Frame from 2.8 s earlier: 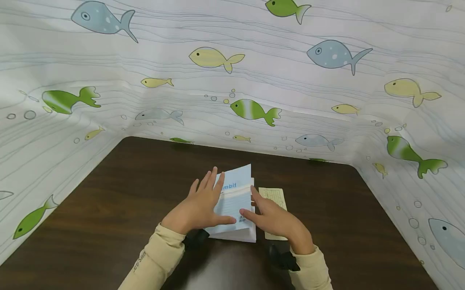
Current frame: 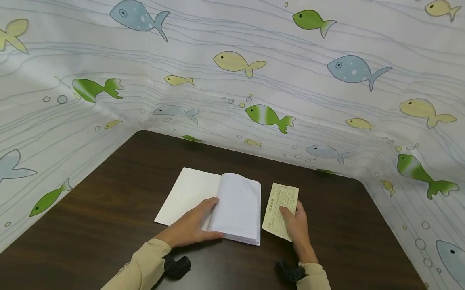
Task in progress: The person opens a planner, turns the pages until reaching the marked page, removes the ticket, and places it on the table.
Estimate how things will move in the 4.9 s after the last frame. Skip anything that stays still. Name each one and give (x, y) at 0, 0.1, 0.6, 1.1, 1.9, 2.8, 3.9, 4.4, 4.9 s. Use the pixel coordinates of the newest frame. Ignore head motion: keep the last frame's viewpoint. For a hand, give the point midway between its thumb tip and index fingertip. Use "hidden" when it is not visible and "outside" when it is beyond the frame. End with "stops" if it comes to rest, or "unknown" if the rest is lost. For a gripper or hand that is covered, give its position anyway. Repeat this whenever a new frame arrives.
light blue lined notebook: (215, 205) (216, 205) (217, 205) (219, 204) (220, 204) (218, 203) (214, 204) (214, 205) (240, 211)
yellow paper ticket: (280, 211) (280, 211) (278, 212) (280, 211) (275, 208) (276, 210) (253, 200) (233, 234) hidden
left hand: (216, 218) (216, 218) (217, 218) (215, 215) (217, 215) (208, 214) (205, 214) (201, 200) (237, 235)
right hand: (283, 203) (283, 203) (285, 202) (287, 203) (284, 197) (285, 199) (266, 186) (263, 194) (261, 209)

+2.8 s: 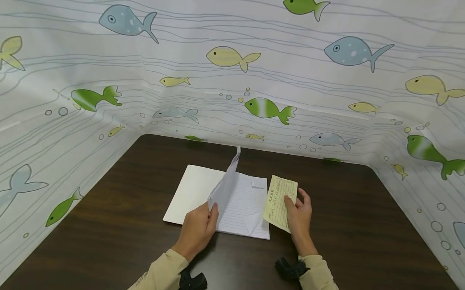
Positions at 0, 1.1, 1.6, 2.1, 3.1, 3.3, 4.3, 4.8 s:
light blue lined notebook: (222, 201) (217, 202) (218, 203) (244, 207) (246, 201) (246, 201) (234, 199) (225, 200)
yellow paper ticket: (280, 204) (255, 195) (238, 231) hidden hidden hidden hidden hidden
left hand: (212, 213) (209, 212) (205, 199) (243, 231) (237, 184) (235, 183) (210, 186) (234, 213)
right hand: (290, 193) (269, 180) (267, 189) (266, 204) (259, 180) (259, 180) (256, 187) (255, 195)

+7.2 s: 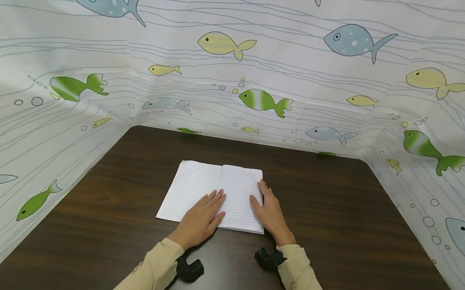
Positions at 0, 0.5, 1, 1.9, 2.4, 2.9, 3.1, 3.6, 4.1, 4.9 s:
left hand: (220, 207) (221, 209) (214, 208) (223, 213) (225, 214) (223, 208) (220, 203) (196, 187) (223, 210) (225, 210)

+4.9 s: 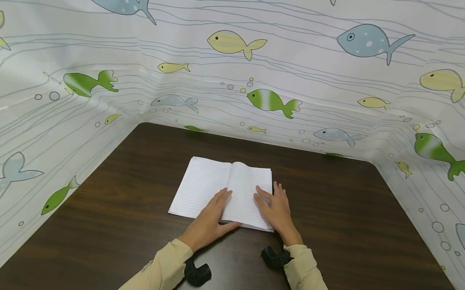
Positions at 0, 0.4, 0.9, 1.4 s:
left hand: (231, 209) (231, 205) (202, 191) unknown
right hand: (253, 193) (263, 184) (263, 189) unknown

